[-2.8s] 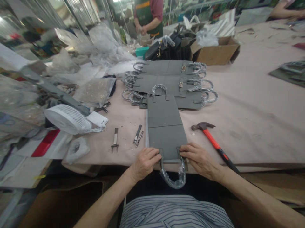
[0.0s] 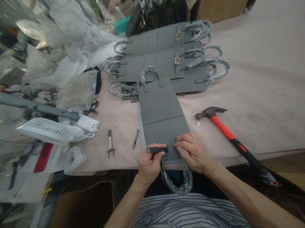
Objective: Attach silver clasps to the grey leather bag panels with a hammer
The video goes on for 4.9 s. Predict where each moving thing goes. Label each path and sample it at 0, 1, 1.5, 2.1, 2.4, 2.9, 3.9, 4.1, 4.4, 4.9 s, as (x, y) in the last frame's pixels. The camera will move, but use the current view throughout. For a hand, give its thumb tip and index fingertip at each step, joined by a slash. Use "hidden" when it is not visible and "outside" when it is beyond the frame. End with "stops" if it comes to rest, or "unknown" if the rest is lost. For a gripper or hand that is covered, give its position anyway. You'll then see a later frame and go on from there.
flat dark steel chisel: (157, 149) (156, 150) (159, 155) (159, 154) (159, 150) (160, 151) (160, 151) (162, 151) (164, 147) (164, 149)
right hand: (179, 147)/(175, 148) (182, 159)/(174, 159) (181, 158)/(174, 158) (181, 158)/(174, 157) (181, 158)/(174, 157) (181, 158)/(174, 157) (181, 157)/(174, 157) (181, 157)/(174, 157) (182, 158)/(175, 157) (229, 144)/(225, 138)

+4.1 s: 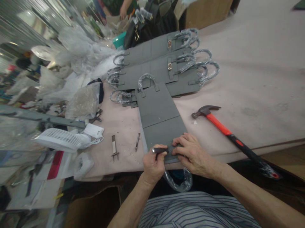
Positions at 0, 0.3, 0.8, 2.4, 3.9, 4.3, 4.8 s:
red and black claw hammer: (228, 134) (228, 134) (228, 135) hidden (225, 140) stops
flat dark steel chisel: (160, 150) (162, 147) (163, 148) (165, 149) (154, 147) (159, 147) (163, 149)
right hand: (180, 156)/(173, 156) (181, 156)/(174, 156) (224, 139)/(221, 135) unknown

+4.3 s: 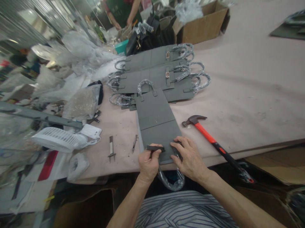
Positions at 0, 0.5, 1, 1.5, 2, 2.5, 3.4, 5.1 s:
red and black claw hammer: (214, 143) (214, 143) (214, 143) (214, 143) (214, 143) (214, 143) (212, 145) (223, 163)
flat dark steel chisel: (155, 148) (160, 149) (161, 149) (161, 149) (163, 149) (165, 147) (164, 149) (162, 158)
left hand: (159, 149)/(161, 147) (162, 150)/(164, 148) (162, 151)/(164, 149) (162, 149)/(163, 148) (162, 151)/(164, 149) (164, 149)/(166, 148) (164, 148)/(166, 147) (166, 151)/(168, 150)
right hand: (173, 154)/(171, 145) (174, 154)/(171, 145) (174, 154)/(171, 145) (174, 154)/(171, 145) (174, 153)/(171, 145) (175, 155)/(171, 145) (212, 149)/(216, 150) (222, 173)/(236, 178)

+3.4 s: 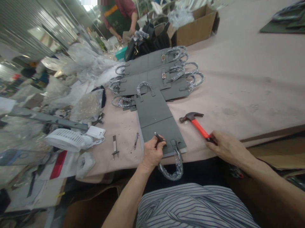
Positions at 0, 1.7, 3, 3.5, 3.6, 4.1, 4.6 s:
red and black claw hammer: (208, 137) (213, 149) (203, 133) stops
flat dark steel chisel: (159, 138) (163, 143) (125, 138) (120, 143) stops
thin round metal punch: (136, 141) (136, 141) (136, 141) (135, 136) (136, 136) (147, 137) (155, 142)
left hand: (163, 142)/(164, 141) (165, 144)/(167, 144) (129, 139)/(130, 139) (137, 138)/(135, 137) (138, 139)/(136, 139) (150, 137)/(147, 131) (156, 139)/(158, 140)
right hand: (209, 142)/(212, 142) (212, 157)/(226, 161) (172, 150)/(168, 140) stops

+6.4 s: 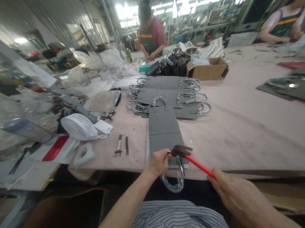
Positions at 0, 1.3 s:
red and black claw hammer: (208, 172) (204, 154)
thin round metal punch: (169, 153) (146, 138)
left hand: (168, 155)/(171, 156) (149, 139)/(150, 140)
right hand: (210, 178)/(218, 184) (181, 170)/(180, 151)

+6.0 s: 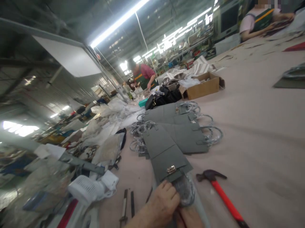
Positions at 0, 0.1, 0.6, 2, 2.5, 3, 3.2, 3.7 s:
grey leather bag panel with handles: (163, 151) (161, 162) (161, 184) (166, 182) (167, 182) stops
two-pronged metal punch: (124, 206) (124, 206) (124, 206) (123, 203) (123, 214) outside outside outside
left hand: (176, 201)/(177, 202) (171, 221)/(173, 224) outside (125, 207)/(121, 207) (124, 217)/(124, 213) outside/(148, 227) outside/(148, 227) outside/(149, 226)
right hand: (181, 217)/(173, 213) outside outside outside/(176, 216) stops

